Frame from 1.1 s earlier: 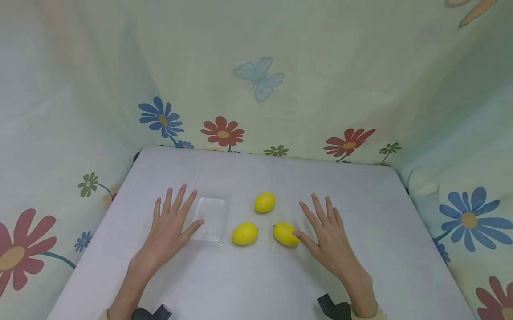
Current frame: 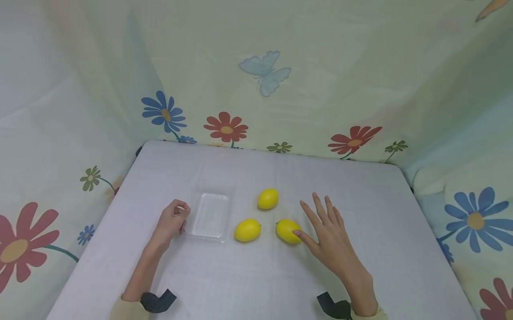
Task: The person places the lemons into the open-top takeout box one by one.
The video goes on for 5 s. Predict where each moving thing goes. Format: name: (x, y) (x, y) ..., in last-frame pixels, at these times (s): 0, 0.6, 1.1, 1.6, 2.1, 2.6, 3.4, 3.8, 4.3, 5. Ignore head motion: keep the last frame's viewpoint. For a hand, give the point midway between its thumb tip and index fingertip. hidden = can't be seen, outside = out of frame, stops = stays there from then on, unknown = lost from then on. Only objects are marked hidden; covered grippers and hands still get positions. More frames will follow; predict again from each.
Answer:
yellow lemon: (289, 231) (289, 231) (288, 230) (287, 228) (262, 217) (216, 215) (198, 224) stops
right hand: (310, 219) (302, 228) (296, 230) (296, 228) (270, 218) (225, 214) (204, 222) (225, 220) (254, 233) (259, 231)

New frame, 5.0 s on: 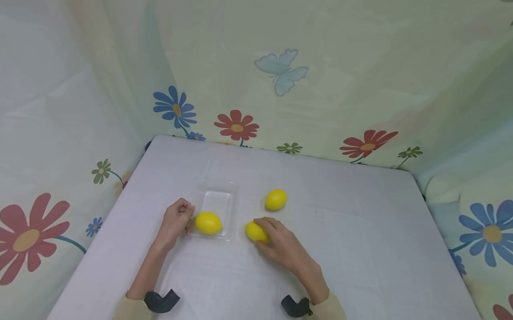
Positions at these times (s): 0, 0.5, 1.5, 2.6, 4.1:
yellow lemon: (257, 231) (256, 221) (212, 201) (213, 205) (213, 205)
yellow lemon: (276, 200) (276, 200) (276, 200) (274, 202) (224, 189)
right hand: (267, 233) (265, 222) (220, 201) (282, 201) (234, 190)

